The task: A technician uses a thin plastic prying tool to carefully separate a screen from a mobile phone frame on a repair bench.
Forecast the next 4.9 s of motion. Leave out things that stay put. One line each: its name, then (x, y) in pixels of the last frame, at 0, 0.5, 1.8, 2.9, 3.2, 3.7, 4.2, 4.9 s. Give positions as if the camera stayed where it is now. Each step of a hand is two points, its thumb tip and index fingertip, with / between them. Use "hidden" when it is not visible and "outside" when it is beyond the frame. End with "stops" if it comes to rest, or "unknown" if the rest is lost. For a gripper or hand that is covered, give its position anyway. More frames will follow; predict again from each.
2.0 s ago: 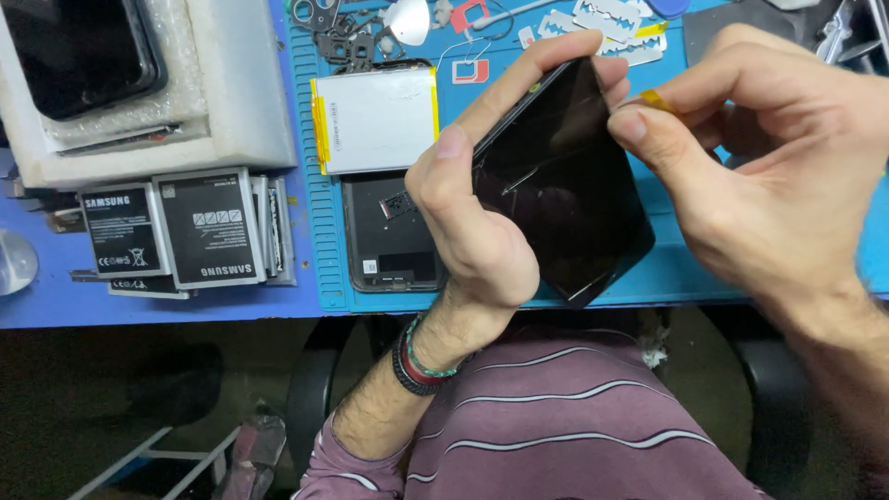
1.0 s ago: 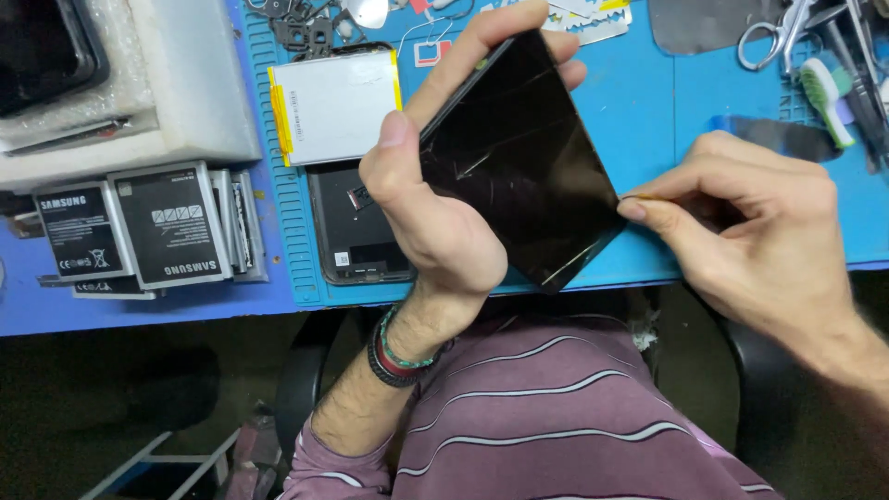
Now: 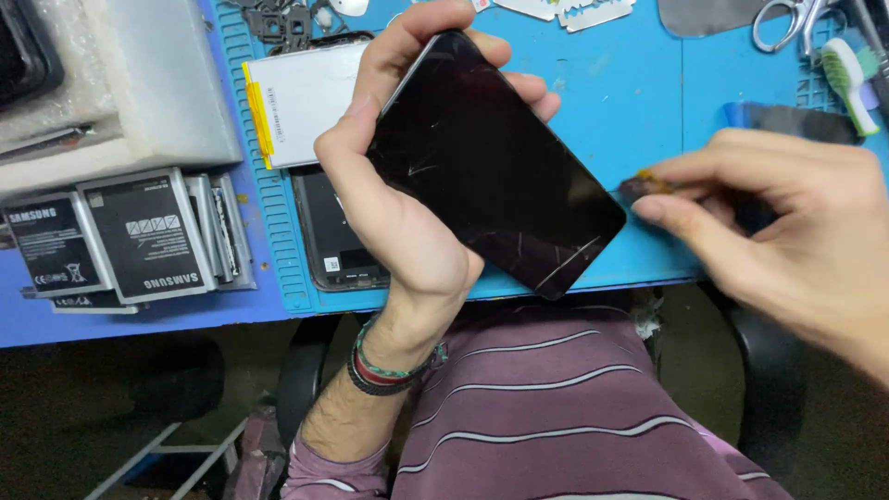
black phone with cracked screen: (495, 167) (484, 159) (473, 163) (476, 169) stops
thin prying tool with yellow tape: (643, 185) (643, 192) (632, 187) (624, 172) (633, 183) (624, 170) (594, 133) (577, 110)
left hand: (368, 95)/(461, 19) (345, 104)/(430, 20) (341, 116)/(428, 42) (338, 120)/(434, 37) (346, 125)/(432, 35) (338, 112)/(432, 32) (344, 110)/(441, 29) (344, 105)/(443, 25)
right hand: (642, 190)/(640, 168) (630, 201)/(636, 179) (621, 183)/(633, 194) (612, 177)/(624, 193) (622, 186)/(632, 198) (615, 165)/(622, 186) (590, 132)/(595, 157) (568, 104)/(577, 130)

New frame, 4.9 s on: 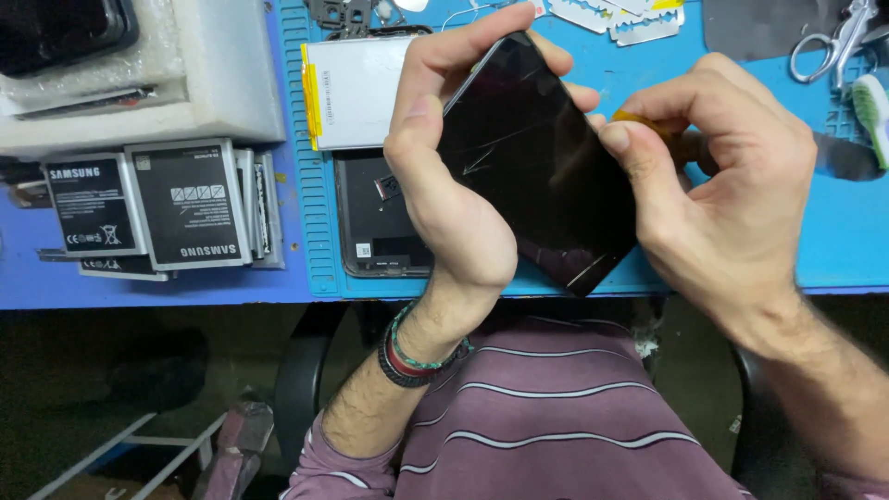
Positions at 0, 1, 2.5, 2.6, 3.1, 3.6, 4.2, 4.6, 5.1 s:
black phone with cracked screen: (543, 164) (548, 179) (563, 173) (560, 178) (563, 177) (565, 175) (565, 175) (569, 180) (574, 179)
thin prying tool with yellow tape: (624, 119) (634, 124) (658, 147) (658, 151) (656, 126) (660, 145) (656, 140) (656, 140) (669, 139)
left hand: (426, 89)/(525, 24) (439, 98)/(532, 38) (460, 86)/(560, 32) (459, 88)/(562, 33) (464, 93)/(564, 36) (467, 98)/(562, 36) (469, 94)/(568, 37) (470, 96)/(568, 39) (474, 90)/(574, 36)
right hand: (615, 113)/(622, 138) (628, 126)/(631, 144) (658, 136)/(665, 169) (657, 135)/(664, 170) (649, 115)/(654, 149) (649, 141)/(663, 175) (654, 132)/(658, 166) (656, 136)/(656, 161) (660, 133)/(671, 163)

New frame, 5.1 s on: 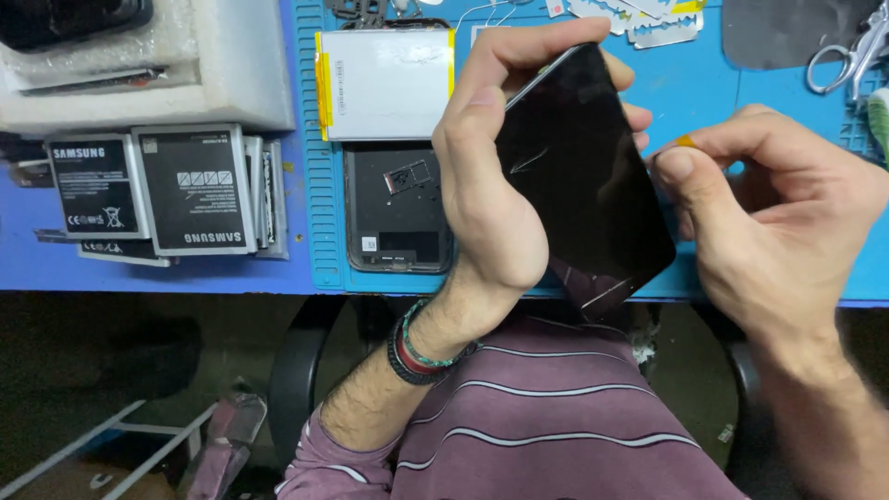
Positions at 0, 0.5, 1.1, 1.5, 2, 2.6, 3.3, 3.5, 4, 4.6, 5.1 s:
black phone with cracked screen: (586, 179) (585, 179) (583, 183) (587, 182) (585, 178) (581, 185) (605, 196) (615, 199) (623, 186) (641, 186) (655, 194)
thin prying tool with yellow tape: (678, 144) (688, 140) (680, 150) (675, 146) (668, 131) (663, 90) outside (678, 14) (741, 74) (703, 35) (738, 16)
left hand: (491, 84)/(593, 35) (494, 86)/(596, 39) (492, 88)/(596, 41) (495, 89)/(599, 40) (496, 85)/(598, 37) (496, 92)/(596, 43) (517, 104)/(614, 66) (522, 99)/(623, 70) (541, 81)/(633, 60) (549, 76)/(651, 55) (585, 57)/(684, 33)
right hand: (669, 138)/(678, 169) (675, 137)/(689, 156) (670, 139)/(679, 172) (667, 141)/(675, 170) (661, 125)/(670, 157) (661, 80)/(659, 123) outside/(677, 33) outside/(737, 5) (731, 81)/(743, 79) (688, 42)/(696, 66) (730, 22)/(727, 37)

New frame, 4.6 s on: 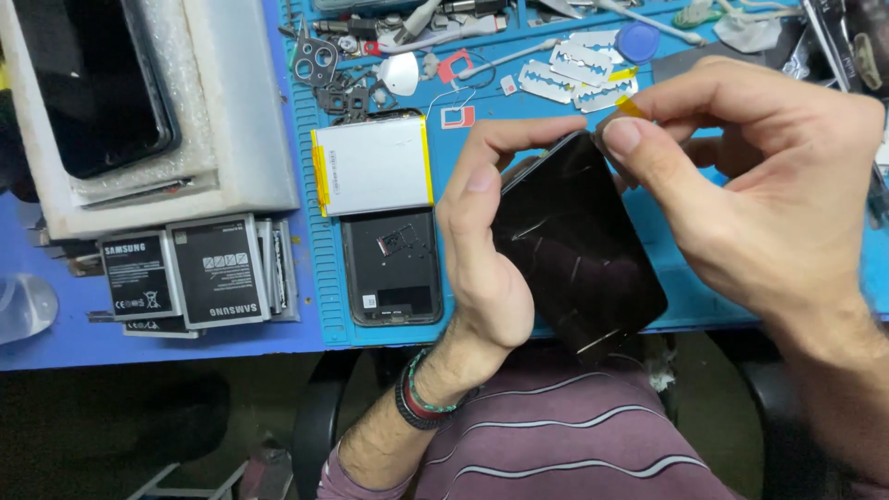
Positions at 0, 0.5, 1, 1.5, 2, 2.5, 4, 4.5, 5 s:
black phone with cracked screen: (578, 244) (574, 259) (574, 260) (575, 261) (567, 247) (553, 237) (523, 243) stops
thin prying tool with yellow tape: (624, 110) (629, 109) (635, 112) (643, 138) (651, 141) (627, 190) (623, 103) (638, 126) (640, 141)
left hand: (485, 169)/(573, 137) (493, 170)/(582, 130) (501, 190)/(585, 138) (496, 198)/(581, 144) (495, 192)/(581, 140) (473, 176)/(555, 131) (459, 179)/(550, 119) (462, 184)/(552, 128) (463, 181)/(550, 126)
right hand: (613, 116)/(623, 134) (623, 113)/(624, 124) (620, 111)/(631, 141) (622, 139)/(633, 161) (624, 141)/(643, 166) (607, 186)/(626, 207) (605, 91)/(624, 131) (611, 120)/(635, 149) (614, 141)/(643, 162)

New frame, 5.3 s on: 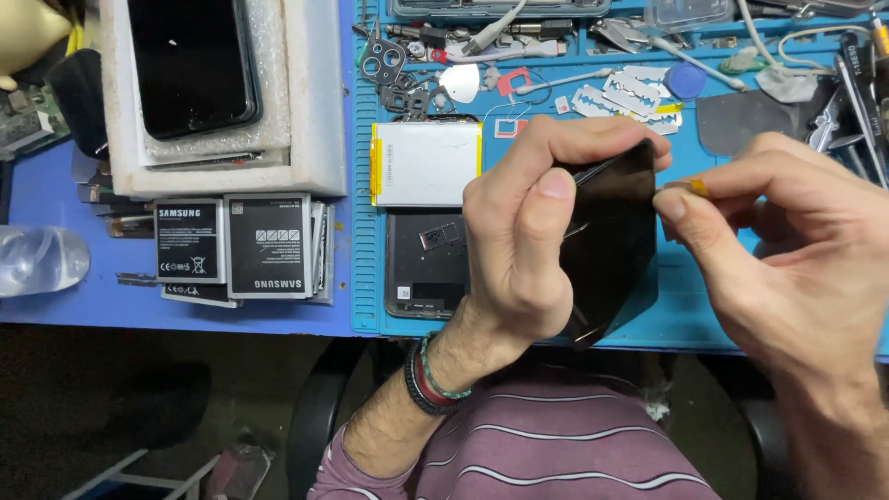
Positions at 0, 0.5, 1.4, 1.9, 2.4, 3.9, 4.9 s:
black phone with cracked screen: (607, 243) (613, 245) (578, 234) (588, 241) (583, 239) (593, 250) (602, 254)
thin prying tool with yellow tape: (689, 186) (676, 229) (713, 254) (701, 180) (660, 146) (671, 142) (677, 179)
left hand: (561, 178)/(630, 140) (559, 176)/(627, 142) (521, 166)/(585, 137) (528, 169)/(592, 144) (525, 172)/(595, 139) (541, 190)/(611, 148) (548, 189)/(616, 153)
right hand: (663, 186)/(681, 199) (660, 225)/(674, 246) (698, 251)/(704, 260) (715, 206)/(703, 184) (652, 149)/(684, 154) (643, 142)/(677, 168) (645, 180)/(673, 203)

